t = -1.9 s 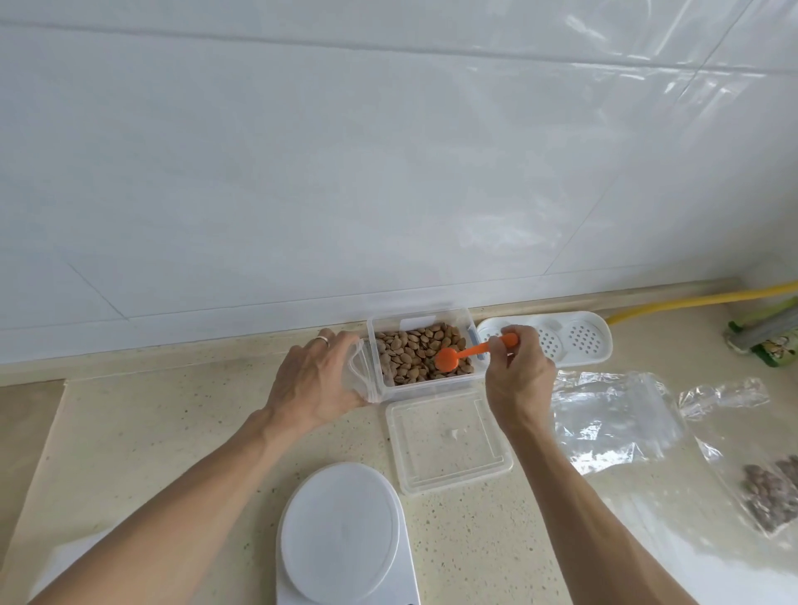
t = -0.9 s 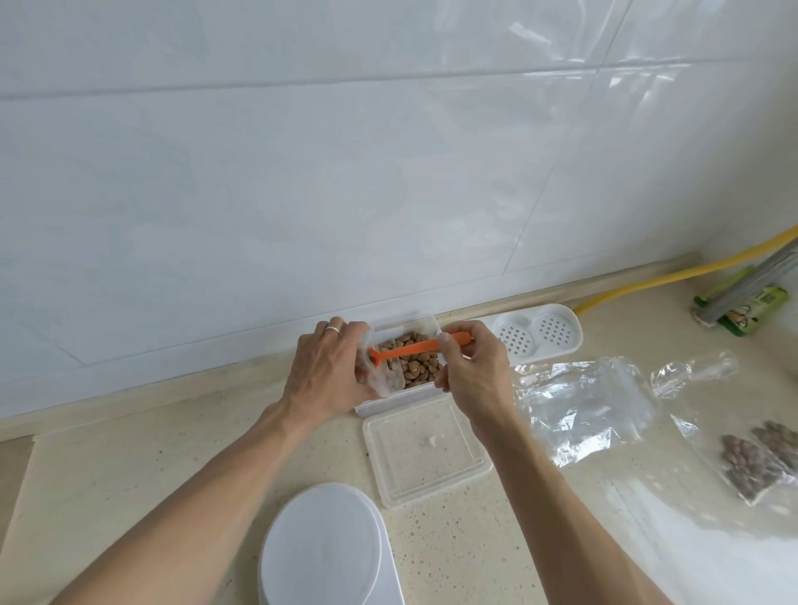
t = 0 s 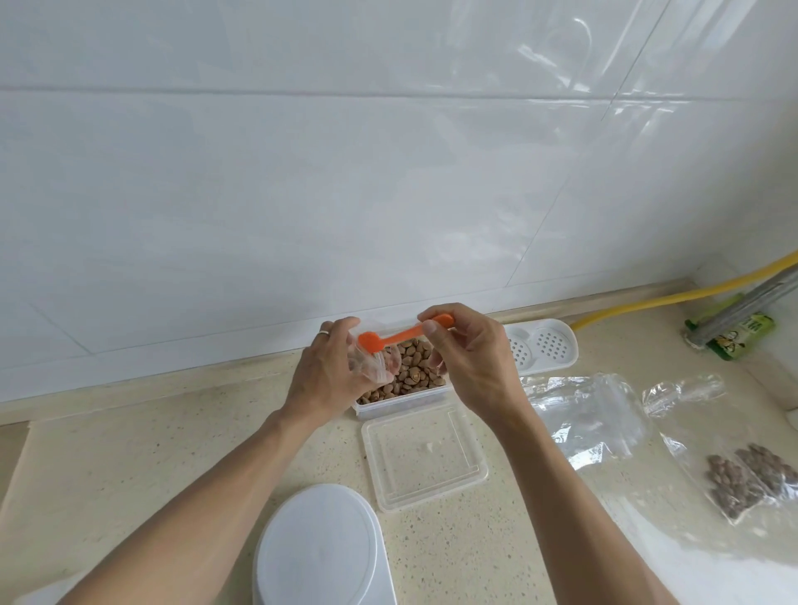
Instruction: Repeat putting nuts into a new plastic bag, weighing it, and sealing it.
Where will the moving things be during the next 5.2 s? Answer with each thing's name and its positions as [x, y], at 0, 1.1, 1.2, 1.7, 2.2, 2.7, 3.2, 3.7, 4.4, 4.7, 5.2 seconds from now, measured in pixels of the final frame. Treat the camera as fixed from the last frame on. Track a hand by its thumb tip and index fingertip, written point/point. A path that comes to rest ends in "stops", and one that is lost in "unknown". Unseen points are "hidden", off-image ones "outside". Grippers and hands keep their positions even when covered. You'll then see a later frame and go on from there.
orange plastic spoon: [405, 334] [438, 368] [441, 360] [398, 344] [425, 368] [446, 372] [387, 352] [391, 336] [418, 375] [434, 369] [391, 344]
clear zip plastic bag: [370, 361] [351, 369] [353, 368] [359, 371] [341, 373] [350, 365] [361, 370] [353, 364] [342, 372] [350, 365] [355, 365]
left hand: [388, 375]/[358, 317] [343, 386]/[333, 336] [348, 384]/[338, 334] [372, 383]/[350, 325] [345, 389]/[326, 338] [353, 375]/[331, 341] [363, 377]/[350, 326] [373, 378]/[339, 320] [332, 390]/[329, 338] [345, 376]/[335, 335] [365, 371]/[342, 326]
right hand: [425, 323]/[417, 322] [468, 364]/[455, 368] [473, 356]/[459, 361] [422, 332]/[415, 333] [433, 359]/[422, 359] [471, 370]/[459, 373] [405, 347]/[397, 345] [417, 330]/[408, 324] [438, 367]/[429, 371] [462, 368]/[451, 370] [415, 339]/[405, 335]

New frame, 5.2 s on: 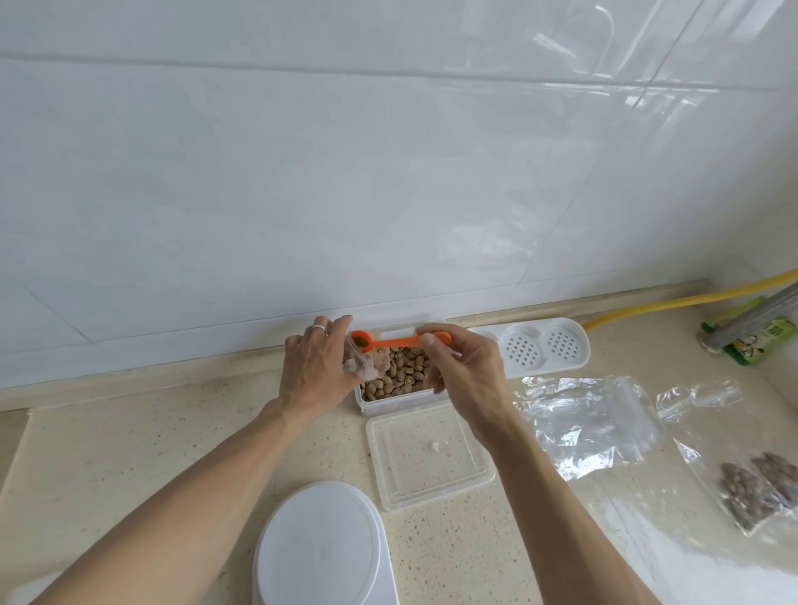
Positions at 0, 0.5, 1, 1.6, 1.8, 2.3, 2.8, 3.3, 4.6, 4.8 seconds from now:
orange plastic spoon: [400, 342] [458, 336] [543, 511] outside stops
clear zip plastic bag: [362, 361] [385, 361] [450, 473] [465, 575] [475, 583] [477, 557] [373, 555] [337, 542] [316, 571] [316, 571]
left hand: [372, 368]/[349, 320] [400, 367]/[370, 313] [473, 514]/[446, 427] outside/[476, 502] outside/[484, 503] outside/[471, 455] [341, 520]/[341, 545] [329, 501]/[330, 494] outside/[260, 551] outside/[276, 532]
right hand: [425, 336]/[415, 332] [501, 330]/[490, 326] [587, 562]/[592, 562] outside outside [539, 539]/[524, 556] [463, 522]/[460, 525] [437, 520]/[431, 523] [360, 568]/[390, 494] [379, 559]/[409, 492]

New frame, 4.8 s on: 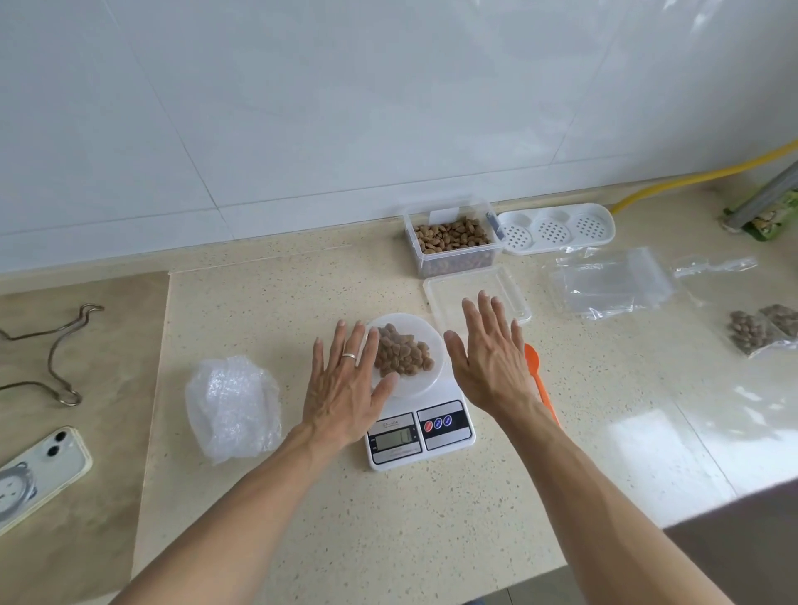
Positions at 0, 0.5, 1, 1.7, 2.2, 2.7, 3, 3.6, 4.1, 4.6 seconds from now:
clear zip plastic bag: [405, 346] [413, 355] [439, 326] [457, 317] [470, 324] [578, 295] [678, 279] [773, 282] [760, 294] [767, 297]
left hand: [393, 370]/[371, 323] [457, 318]/[443, 290] [469, 260]/[452, 271] [465, 243]/[467, 257] [507, 250]/[501, 270] [596, 238]/[591, 251] [682, 204]/[675, 219] [749, 246]/[733, 252] [736, 256]/[731, 250] [658, 249]/[649, 230]
right hand: [450, 330]/[468, 295] [497, 356]/[510, 354] [495, 307]/[488, 313] [505, 273]/[506, 293] [510, 264]/[516, 287] [607, 245]/[608, 263] [694, 249]/[663, 271] outside [797, 302]/outside [703, 259]/[701, 260]

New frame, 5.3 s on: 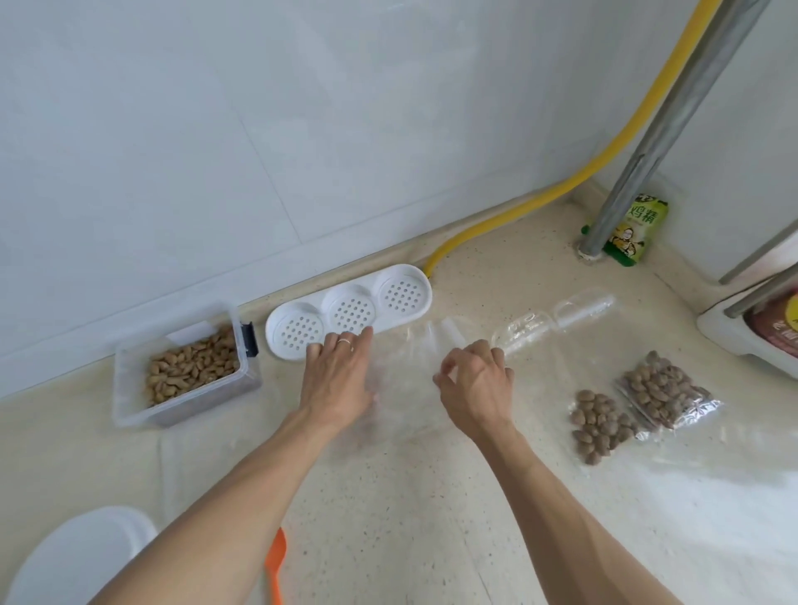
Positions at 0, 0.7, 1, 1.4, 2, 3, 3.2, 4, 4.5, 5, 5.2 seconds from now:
orange plastic spoon: [274, 581] [274, 581] [274, 581] [274, 581] [274, 581] [274, 581] [274, 581] [278, 592] [179, 506] [69, 481] [39, 479]
clear zip plastic bag: [401, 380] [170, 479] [51, 597] [65, 588] outside outside outside outside outside outside outside
left hand: [379, 384]/[368, 321] [161, 455]/[174, 437] [16, 562]/[43, 523] [27, 563]/[48, 515] outside outside outside outside/[125, 535] [57, 550]/[64, 489] [29, 506]/[28, 532] [11, 496]/outside
right hand: [440, 369]/[445, 366] [267, 459]/[275, 446] [141, 550]/[151, 541] [129, 562]/[171, 528] outside outside outside outside [143, 550]/[170, 531] [43, 555]/[50, 539] [16, 565]/[15, 553]

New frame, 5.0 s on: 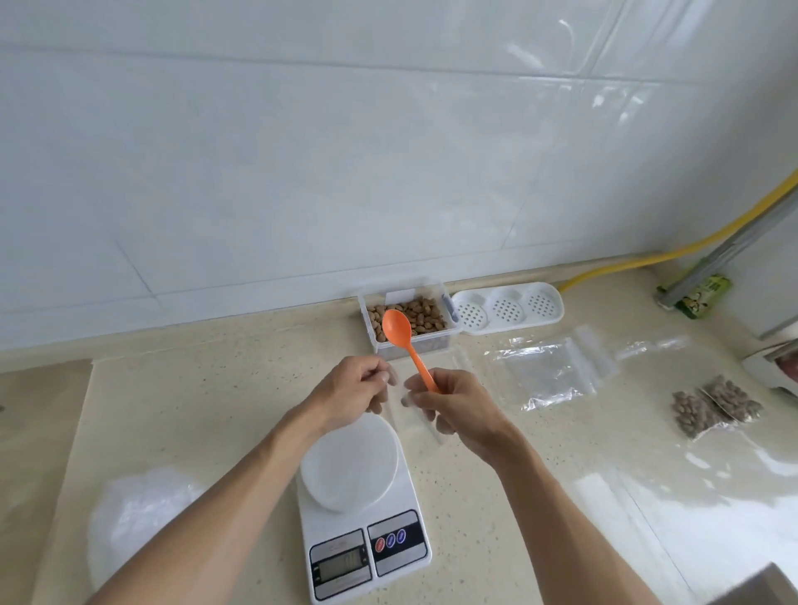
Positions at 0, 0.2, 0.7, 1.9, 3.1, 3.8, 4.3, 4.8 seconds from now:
orange plastic spoon: [416, 361] [416, 351] [414, 332] [432, 333] [450, 310] [423, 291] [417, 276] [450, 295]
clear zip plastic bag: [362, 430] [363, 429] [365, 409] [394, 354] [371, 311] [398, 288] [389, 299] [364, 308]
left hand: [380, 374]/[391, 388] [389, 360]/[397, 373] [380, 347]/[389, 360] [413, 383]/[392, 320] [381, 329]/[362, 287] [418, 310]/[388, 264] [410, 319]/[372, 272] [385, 333]/[349, 288]
right hand: [412, 402]/[408, 395] [415, 399]/[409, 393] [422, 378]/[418, 380] [429, 334]/[417, 349] [478, 297]/[474, 292] [457, 275]/[450, 272] [438, 255]/[431, 260] [475, 276]/[466, 278]

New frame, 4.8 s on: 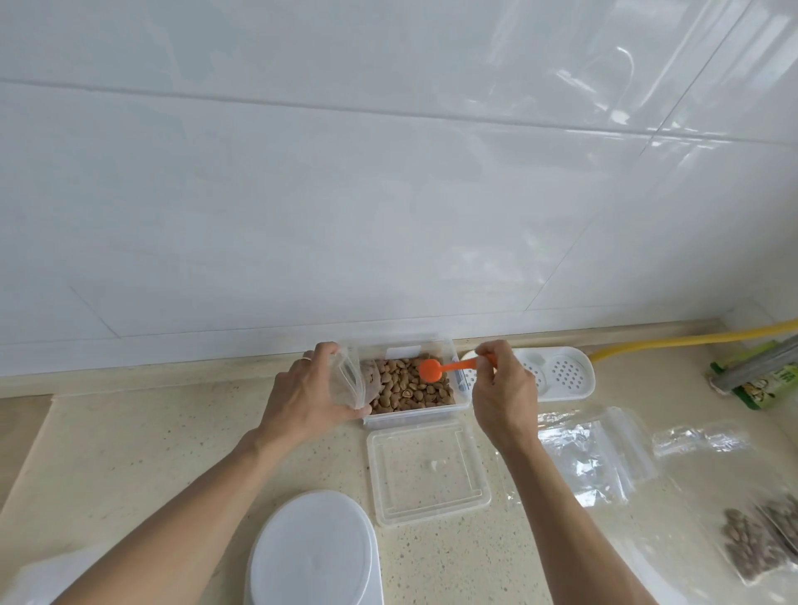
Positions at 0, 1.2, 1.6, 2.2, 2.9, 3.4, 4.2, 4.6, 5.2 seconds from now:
orange plastic spoon: [458, 365] [413, 364] [454, 346] [437, 392] [405, 351] [444, 378] [445, 366] [413, 360] [549, 428]
clear zip plastic bag: [352, 378] [382, 375] [364, 373] [355, 376] [370, 370] [351, 371] [359, 365] [378, 364] [434, 417]
left hand: [373, 409]/[339, 348] [401, 398]/[371, 340] [383, 396]/[351, 339] [355, 402]/[341, 341] [389, 386]/[349, 333] [372, 394]/[337, 342] [379, 384]/[344, 332] [401, 383]/[362, 329] [458, 463]/[408, 388]
right hand: [488, 354]/[477, 354] [450, 357]/[439, 362] [490, 343]/[477, 340] [470, 395]/[459, 387] [439, 346]/[427, 347] [475, 377]/[462, 376] [485, 375]/[475, 368] [448, 356]/[434, 353] [591, 448]/[587, 443]

